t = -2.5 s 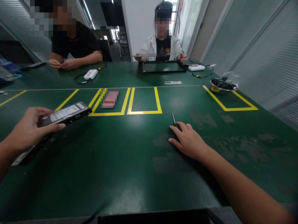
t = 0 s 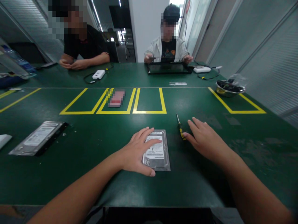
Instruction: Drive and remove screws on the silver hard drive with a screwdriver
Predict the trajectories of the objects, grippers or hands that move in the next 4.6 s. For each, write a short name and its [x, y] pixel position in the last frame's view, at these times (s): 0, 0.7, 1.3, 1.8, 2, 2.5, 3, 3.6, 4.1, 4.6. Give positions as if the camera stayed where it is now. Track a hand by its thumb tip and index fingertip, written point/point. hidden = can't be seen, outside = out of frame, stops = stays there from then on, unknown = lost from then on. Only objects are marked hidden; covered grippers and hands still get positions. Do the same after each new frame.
left hand: [153, 178]/[160, 141] [152, 178]/[160, 141] [153, 178]/[160, 141] [153, 177]/[160, 141] [152, 178]/[159, 140] [149, 144]/[151, 139] [148, 145]/[151, 142] [145, 141]/[143, 147] [146, 141]/[144, 148] [148, 142]/[145, 148]
right hand: [185, 133]/[188, 122] [251, 142]/[249, 141] unknown

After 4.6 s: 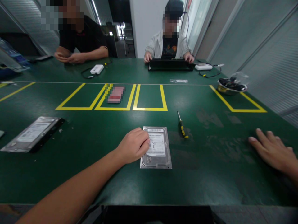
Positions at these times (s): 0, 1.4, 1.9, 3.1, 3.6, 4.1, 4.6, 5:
black and yellow screwdriver: [182, 128] [182, 128] [182, 128] [182, 128] [182, 128] [180, 122] [187, 109] [174, 86]
left hand: [149, 140]/[146, 145] [143, 127]/[142, 127] [142, 128]/[142, 127] stops

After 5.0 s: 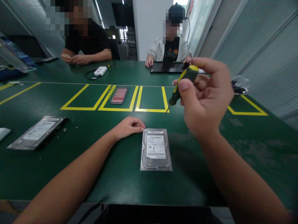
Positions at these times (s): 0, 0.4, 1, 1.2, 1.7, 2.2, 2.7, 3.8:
black and yellow screwdriver: [181, 88] [151, 108] [149, 111] [149, 110] [147, 113] [146, 114] [146, 113] [146, 111]
right hand: [181, 81]/[186, 70] [148, 109]/[151, 97] [147, 111]/[149, 102] [147, 111]/[149, 102] [145, 113]/[146, 104] [145, 113]/[145, 105] [145, 111]/[144, 105] [146, 109]/[145, 103]

